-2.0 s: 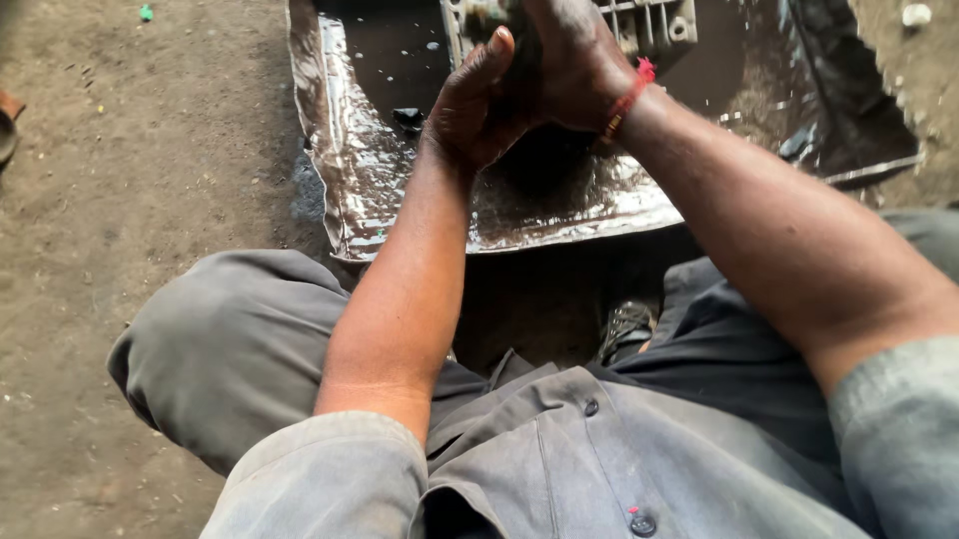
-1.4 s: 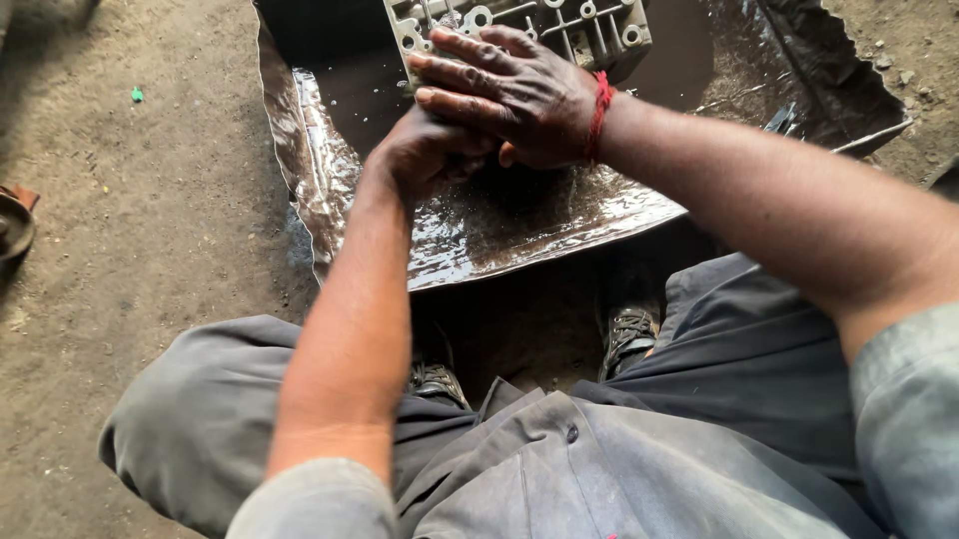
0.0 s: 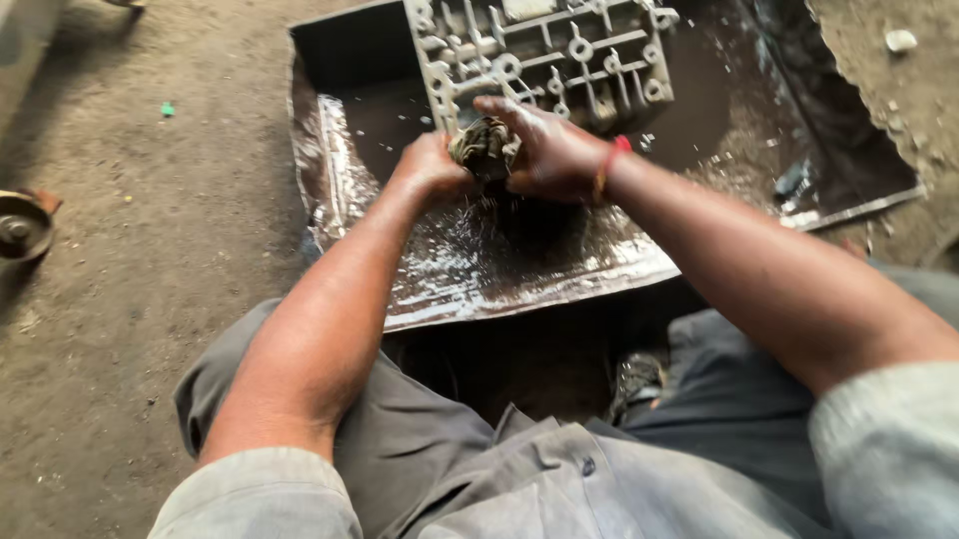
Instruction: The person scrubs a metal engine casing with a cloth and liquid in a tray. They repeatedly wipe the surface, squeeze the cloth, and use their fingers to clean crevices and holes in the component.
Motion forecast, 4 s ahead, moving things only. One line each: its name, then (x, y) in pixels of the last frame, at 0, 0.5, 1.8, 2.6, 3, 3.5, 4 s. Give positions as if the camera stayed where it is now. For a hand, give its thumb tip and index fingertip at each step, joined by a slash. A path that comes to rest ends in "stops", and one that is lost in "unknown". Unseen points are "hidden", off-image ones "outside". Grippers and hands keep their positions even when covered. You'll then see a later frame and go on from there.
dirty olive-green cloth: (482, 145) hidden (496, 135) (403, 99) (432, 45) (426, 87) (408, 91)
left hand: (479, 182)/(475, 157) (491, 233)/(491, 230) (500, 169)/(474, 117) (442, 144)/(411, 141) (436, 135)/(408, 135) (437, 136)/(411, 135) (442, 145)/(413, 141)
right hand: (513, 185)/(475, 97) (494, 199)/(467, 171) (492, 171)/(491, 93) (406, 123)/(394, 58) outside (412, 53)/(407, 15) (376, 47)/outside

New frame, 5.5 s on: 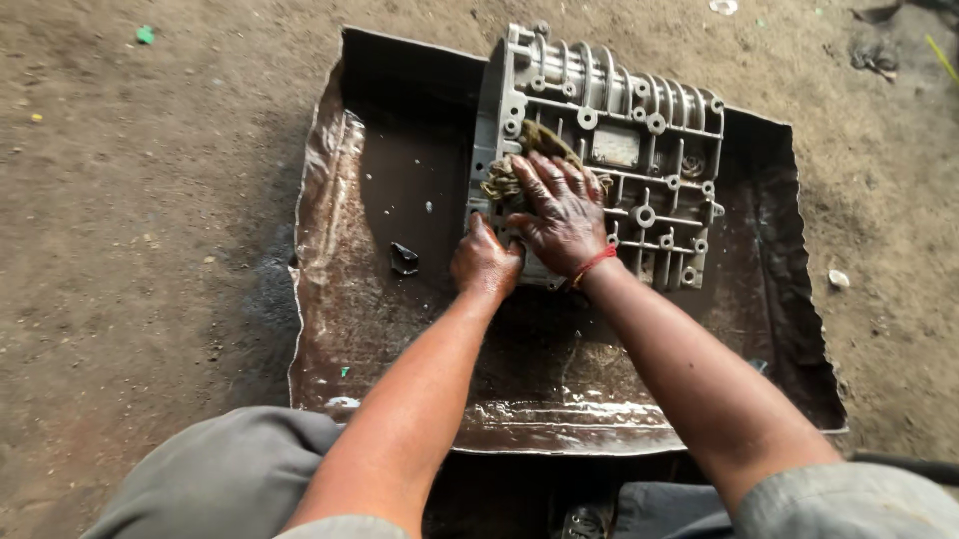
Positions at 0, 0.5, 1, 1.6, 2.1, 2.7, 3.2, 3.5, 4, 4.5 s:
dirty olive-green cloth: (527, 165) (590, 60) (583, 93) hidden hidden (512, 173) (553, 45) (543, 73) (540, 27) (561, 30)
right hand: (508, 218)/(517, 157) (580, 85)/(590, 57) (577, 131)/(578, 109) (491, 137)/(536, 77) (476, 124)/(516, 54) (522, 195)/(511, 173) (556, 52)/(564, 25) (534, 89)/(547, 68) (523, 25)/outside (546, 53)/(560, 6)

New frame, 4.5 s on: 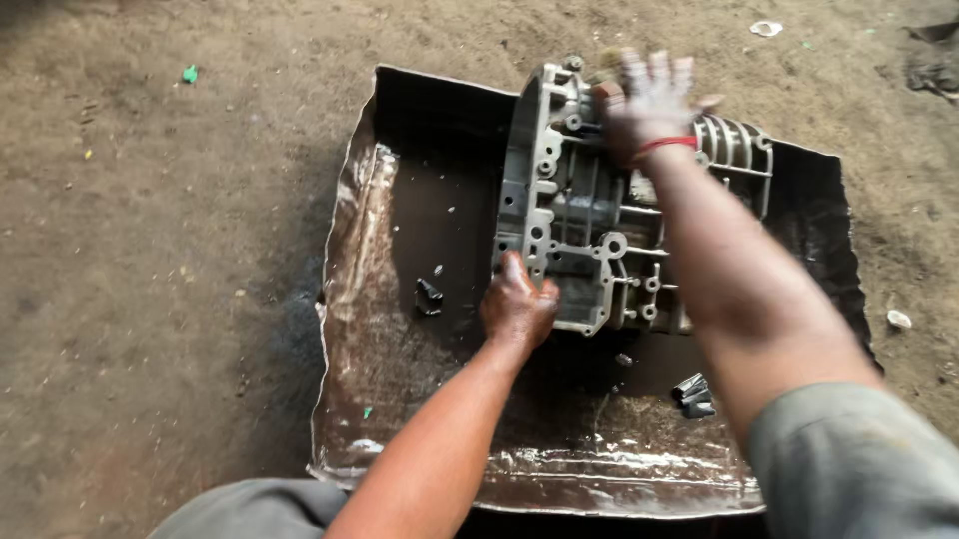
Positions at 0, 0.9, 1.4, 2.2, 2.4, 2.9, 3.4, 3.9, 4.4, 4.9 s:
dirty olive-green cloth: (611, 72) (573, 231) (549, 211) (548, 178) (570, 249) (651, 418) (646, 429) (650, 460) (643, 450) (643, 450)
left hand: (547, 281)/(518, 263) (544, 282)/(512, 263) (546, 279)/(513, 258) (544, 272)/(513, 246) (545, 272)/(513, 244) (574, 286)/(575, 237) (567, 339)/(573, 271) (561, 346)/(571, 273) (562, 350)/(572, 280) (560, 348)/(565, 281)
right hand: (595, 95)/(611, 47) (542, 253)/(571, 219) (531, 189)/(545, 137) (543, 182)/(549, 139) (576, 260)/(551, 230) (657, 421)/(637, 389) (639, 447)/(630, 398) (651, 426)/(640, 415) (654, 419)/(649, 405) (644, 419)/(645, 399)

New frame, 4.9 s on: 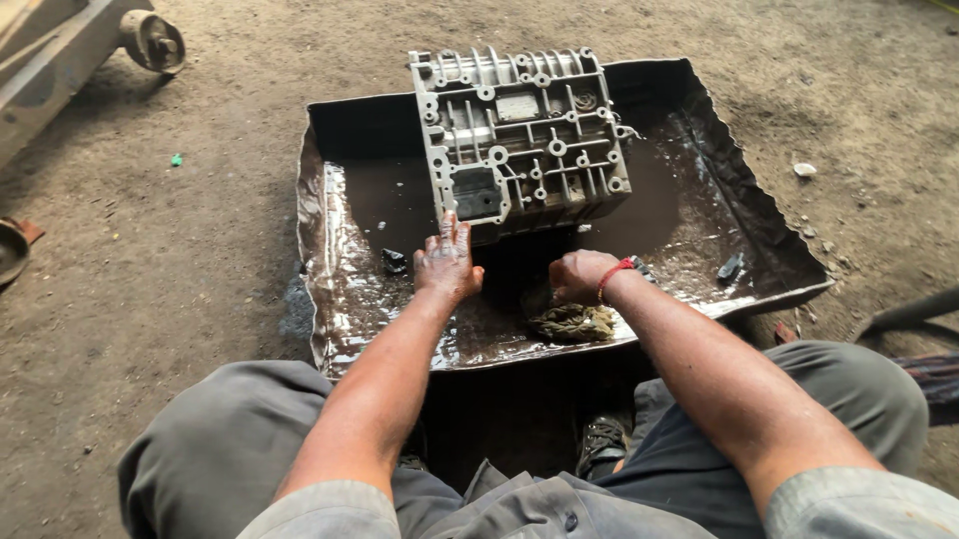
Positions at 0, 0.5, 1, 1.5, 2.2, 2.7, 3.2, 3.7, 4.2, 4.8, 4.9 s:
left hand: (479, 273)/(461, 221) (477, 271)/(460, 224) (467, 257)/(462, 217) (477, 280)/(469, 216) (464, 251)/(465, 231) (467, 244)/(468, 235) (466, 252)/(467, 234) (460, 248)/(463, 237) stops
right hand: (558, 298)/(559, 287) (554, 295)/(554, 284) (538, 281)/(532, 252) (486, 240)/(500, 185) (518, 261)/(502, 210) (485, 258)/(498, 203) (490, 271)/(497, 214) (494, 280)/(499, 226) (514, 234)/(500, 199) (518, 233)/(507, 203) (517, 239)/(505, 205)

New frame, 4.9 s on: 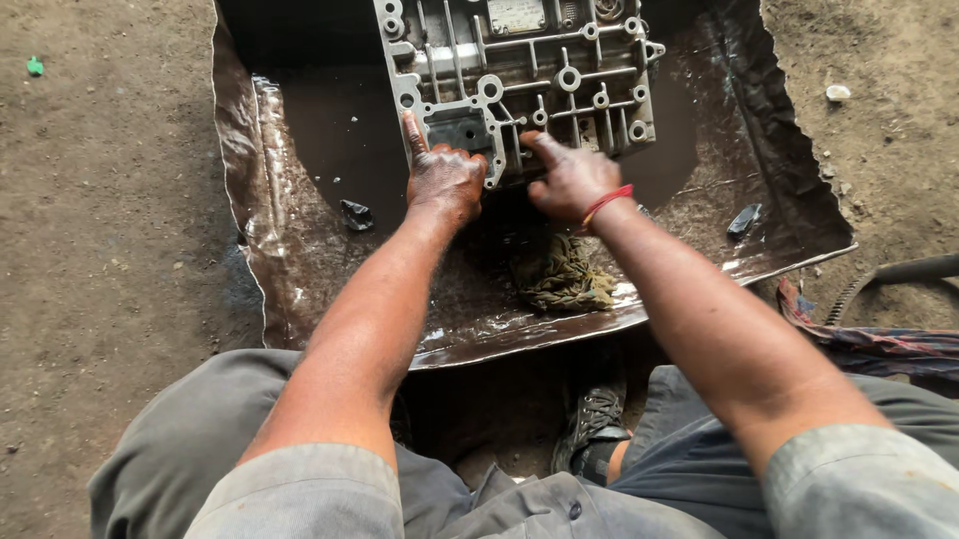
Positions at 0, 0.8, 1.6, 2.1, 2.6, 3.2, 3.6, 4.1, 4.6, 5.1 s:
left hand: (465, 191)/(469, 177) (458, 184)/(465, 183) (461, 184)/(473, 172) (467, 181)/(465, 178) (464, 175)/(471, 166) (470, 150)/(478, 144) (466, 162)/(479, 152) (468, 182)/(472, 173) stops
right hand: (541, 187)/(527, 140) (508, 151)/(523, 116) (471, 145)/(491, 116) (467, 144)/(490, 104) (483, 151)/(499, 116) (487, 126)/(502, 83) (488, 130)/(498, 87) (486, 159)/(502, 112) (496, 173)/(501, 121) (501, 164)/(500, 126)

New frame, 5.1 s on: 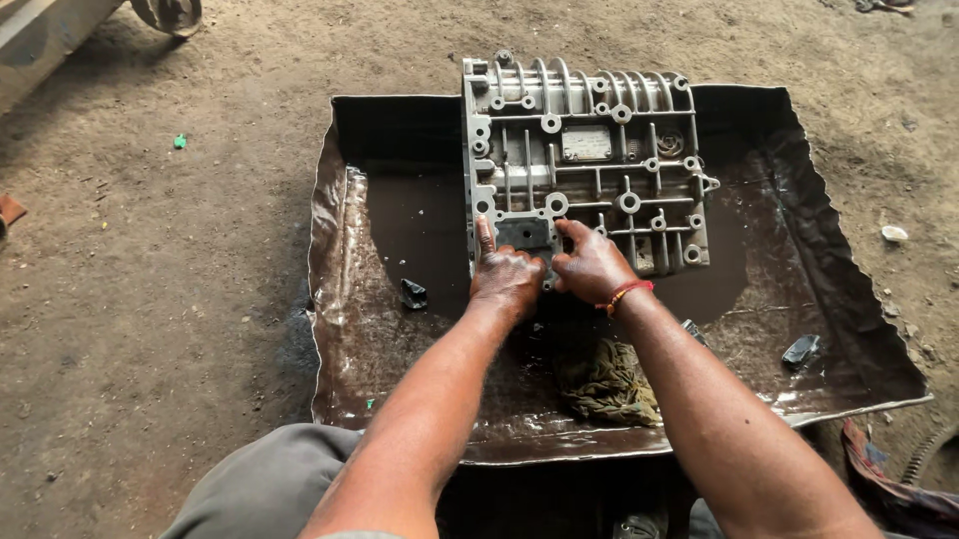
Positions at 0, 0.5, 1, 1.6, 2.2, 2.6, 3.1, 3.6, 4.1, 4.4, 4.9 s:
left hand: (525, 278)/(531, 272) (524, 275)/(527, 272) (524, 274)/(528, 269) (520, 274)/(526, 272) (517, 272)/(526, 271) (522, 273)/(526, 271) (519, 269)/(524, 269) (520, 271)/(522, 267) (552, 273)/(540, 219) (546, 266)/(531, 205) (542, 251)/(541, 221)
right hand: (560, 263)/(560, 227) (558, 252)/(560, 223) (551, 260)/(559, 219) (559, 262)/(559, 227) (552, 256)/(553, 215) (548, 255)/(556, 219) (553, 259)/(559, 218) (567, 260)/(562, 226) (585, 262)/(597, 227) (574, 257)/(588, 225) (574, 261)/(586, 227)

